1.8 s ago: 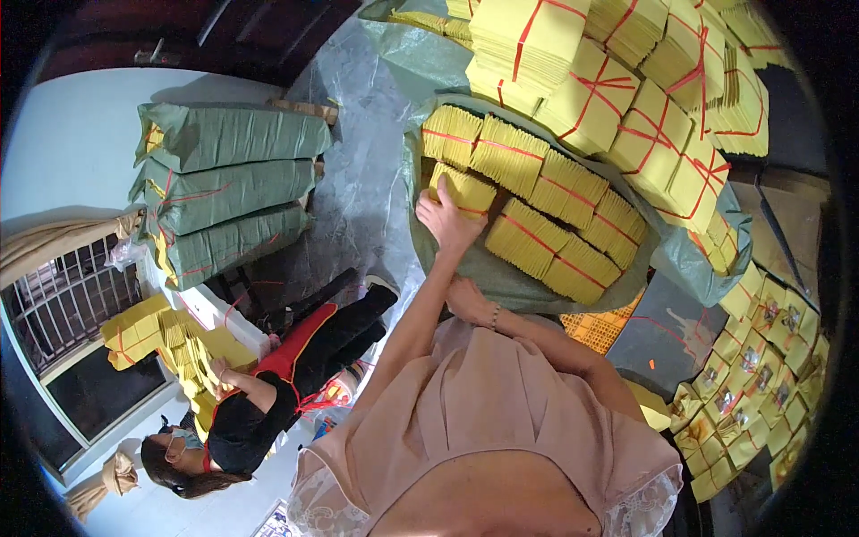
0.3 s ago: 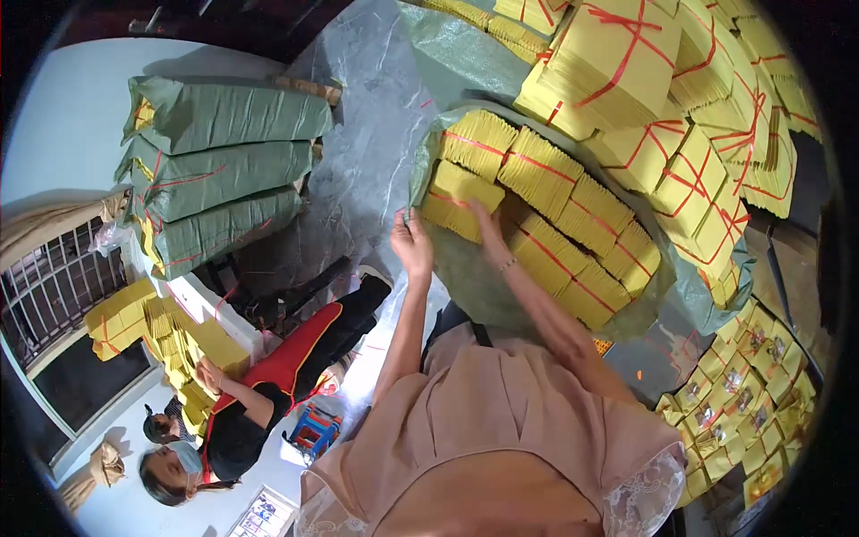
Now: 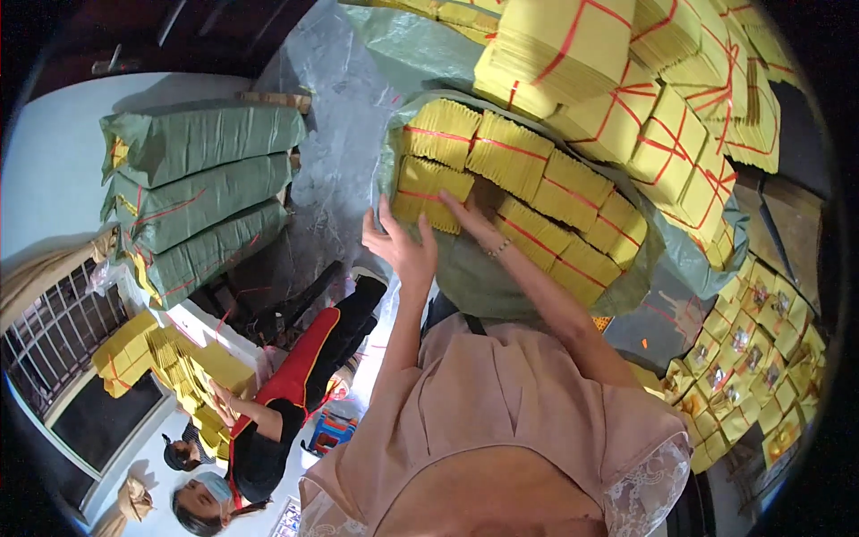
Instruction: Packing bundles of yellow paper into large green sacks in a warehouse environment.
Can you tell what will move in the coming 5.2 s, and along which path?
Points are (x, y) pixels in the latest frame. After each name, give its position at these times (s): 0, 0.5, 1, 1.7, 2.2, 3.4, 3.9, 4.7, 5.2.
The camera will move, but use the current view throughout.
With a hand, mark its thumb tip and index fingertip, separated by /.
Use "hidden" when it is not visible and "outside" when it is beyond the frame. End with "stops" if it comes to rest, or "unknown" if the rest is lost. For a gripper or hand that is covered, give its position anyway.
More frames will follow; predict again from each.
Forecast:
yellow paper bundle with red ribbon: (564, 43) (564, 43) (564, 43) (564, 43) (562, 27) (536, 191) (497, 235) (472, 217) (487, 225)
left hand: (417, 216)/(389, 200) (488, 209)/(484, 201) (467, 190)/(462, 191) (484, 155)/(479, 146) (515, 77)/(492, 74) (439, 203)/(468, 134) (459, 236)/(426, 204) (442, 210)/(399, 172) (474, 224)/(434, 177)
right hand: (443, 197)/(447, 185) (481, 244)/(486, 232) (498, 254)/(509, 244) (598, 133)/(602, 132) (587, 16)/outside (616, 183)/(640, 157) (546, 227)/(547, 212) (518, 217)/(517, 213) (511, 222)/(515, 221)

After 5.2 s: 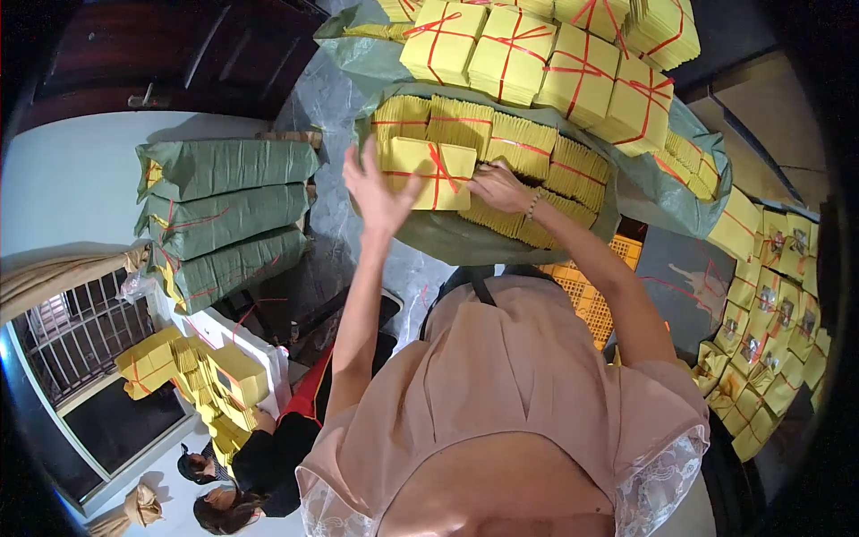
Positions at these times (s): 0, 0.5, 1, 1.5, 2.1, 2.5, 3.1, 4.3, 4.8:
yellow paper bundle with red ribbon: (428, 175) (419, 179) (420, 181) (422, 177) (431, 177) (434, 182) (414, 184) (411, 175) (418, 186)
left hand: (419, 177)/(375, 140) (460, 206)/(472, 178) (455, 217)/(469, 190) (474, 209)/(473, 184) (463, 193)/(431, 169) (424, 170)/(399, 169) (387, 179)/(381, 172) (415, 192)/(402, 150) (414, 189)/(402, 151)
right hand: (469, 186)/(478, 189) (475, 214)/(474, 197) (484, 230)/(476, 199) (486, 229)/(478, 192) (488, 213)/(485, 191) (463, 158)/(465, 155) (442, 146)/(443, 123) (437, 213)/(421, 178) (421, 210)/(408, 180)

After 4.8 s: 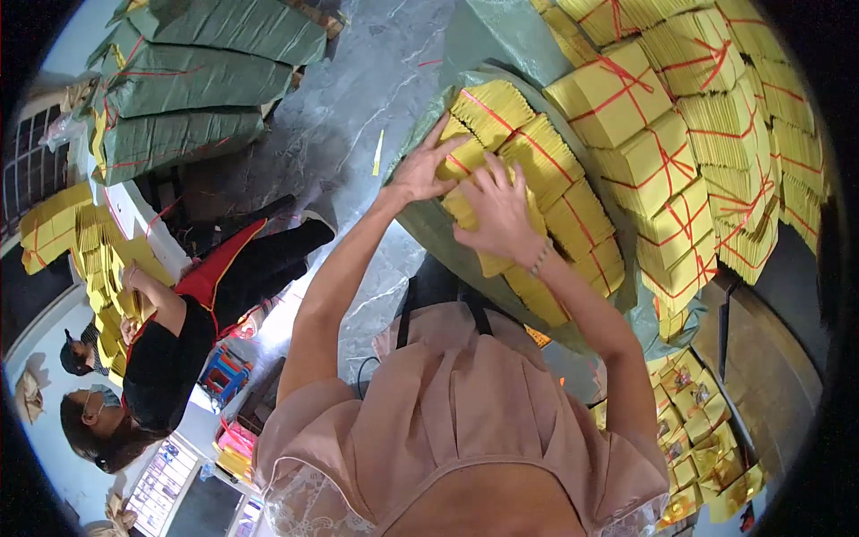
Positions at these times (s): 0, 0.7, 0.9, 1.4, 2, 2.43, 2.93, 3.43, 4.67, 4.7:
yellow paper bundle with red ribbon: (491, 219) (508, 217) (502, 208) (493, 201) (492, 201) (487, 198) (488, 204) (495, 207) stops
left hand: (454, 186)/(471, 141) (515, 251)/(519, 169) (514, 243)/(524, 171) (502, 230)/(519, 181) (494, 218)/(514, 172) (497, 217)/(515, 173) (499, 220)/(519, 193) (510, 239)/(525, 196) (501, 247)/(518, 178) (497, 246)/(516, 180)
right hand: (462, 227)/(469, 187) (545, 246)/(547, 236) (520, 239)/(532, 224) (502, 238)/(527, 219) (494, 242)/(510, 224) (495, 241)/(507, 227) (495, 245)/(505, 231) (503, 249)/(510, 233) stops

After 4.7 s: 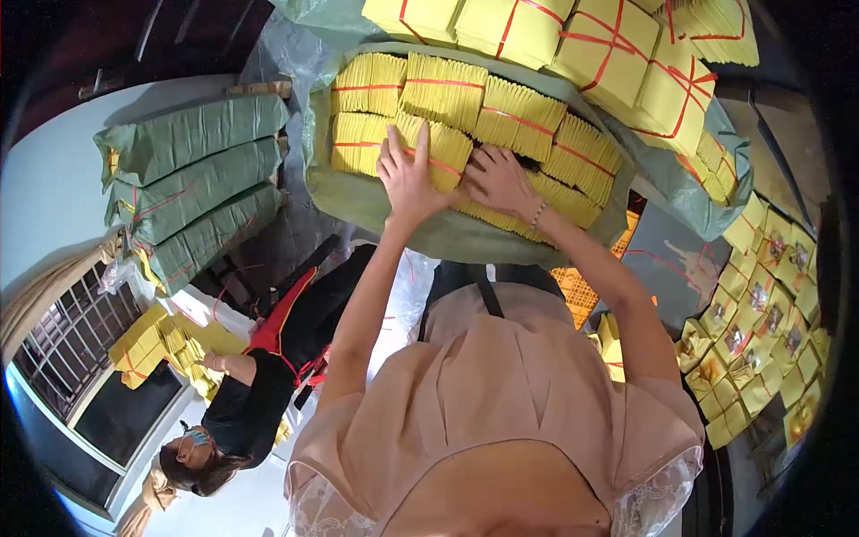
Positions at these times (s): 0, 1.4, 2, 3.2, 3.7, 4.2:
left hand: (459, 189)/(421, 122) (407, 153)/(371, 117) (400, 154)/(376, 120) (459, 178)/(436, 135) (452, 173)/(441, 138) (444, 170)/(434, 137)
right hand: (471, 187)/(472, 171) (417, 183)/(405, 148) (415, 182)/(409, 147) (477, 183)/(472, 173) (470, 194)/(466, 179) (455, 200)/(455, 182)

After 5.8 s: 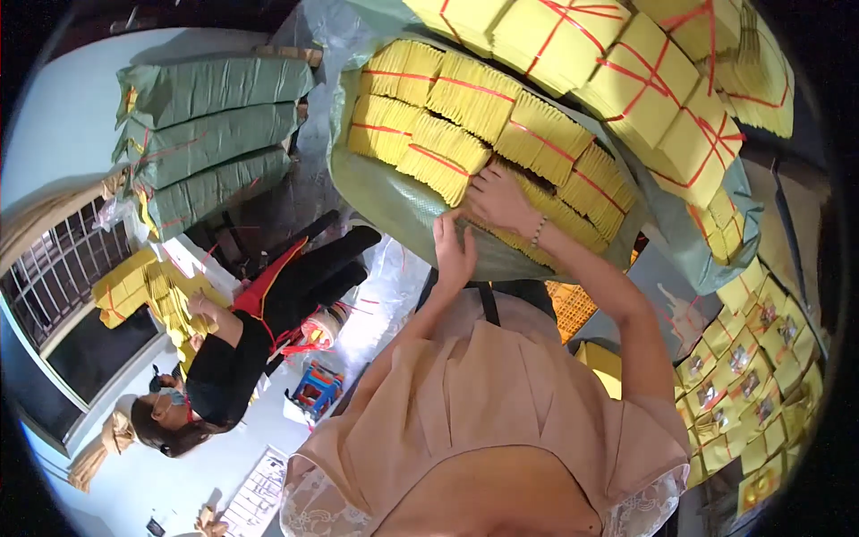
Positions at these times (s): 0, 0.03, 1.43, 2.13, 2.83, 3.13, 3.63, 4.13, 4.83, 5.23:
left hand: (468, 231)/(461, 210) (467, 232)/(460, 211) (491, 179)/(491, 171) (489, 179)/(492, 173) (481, 179)/(482, 168) (483, 179)/(485, 169) (485, 189)/(480, 183) (466, 195)/(460, 196) (458, 192)/(462, 189) (451, 188)/(444, 189)
right hand: (469, 206)/(474, 195) (470, 204)/(474, 194) (476, 178)/(472, 176) (476, 179)/(475, 176) (482, 183)/(479, 179) (466, 185)/(475, 173) (458, 185)/(471, 142) (446, 186)/(430, 151) (496, 194)/(489, 176) (477, 201)/(472, 187)

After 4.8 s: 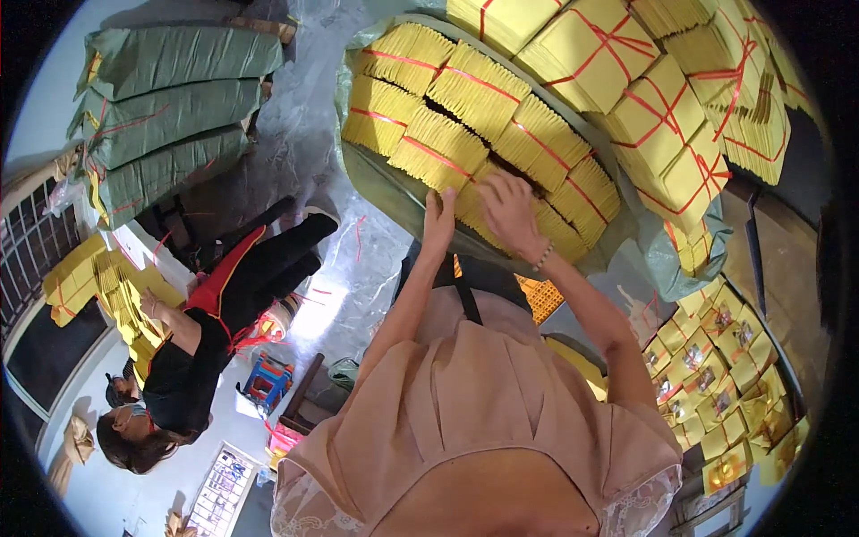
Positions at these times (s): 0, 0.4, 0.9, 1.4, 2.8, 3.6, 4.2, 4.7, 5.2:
left hand: (445, 189)/(445, 186) (436, 184)/(424, 183) (453, 191)/(422, 176) (458, 175)/(467, 148) (427, 158)/(403, 125) (449, 166)/(438, 131) (457, 174)/(451, 140) (377, 143)/(303, 125) (306, 107)/(306, 106)
right hand: (489, 197)/(486, 178) (467, 202)/(463, 187) (455, 225)/(451, 201) (468, 221)/(463, 193) (457, 180)/(464, 138) (460, 204)/(465, 163) (470, 200)/(482, 160) (558, 260)/(596, 260) (620, 260)/(615, 261)

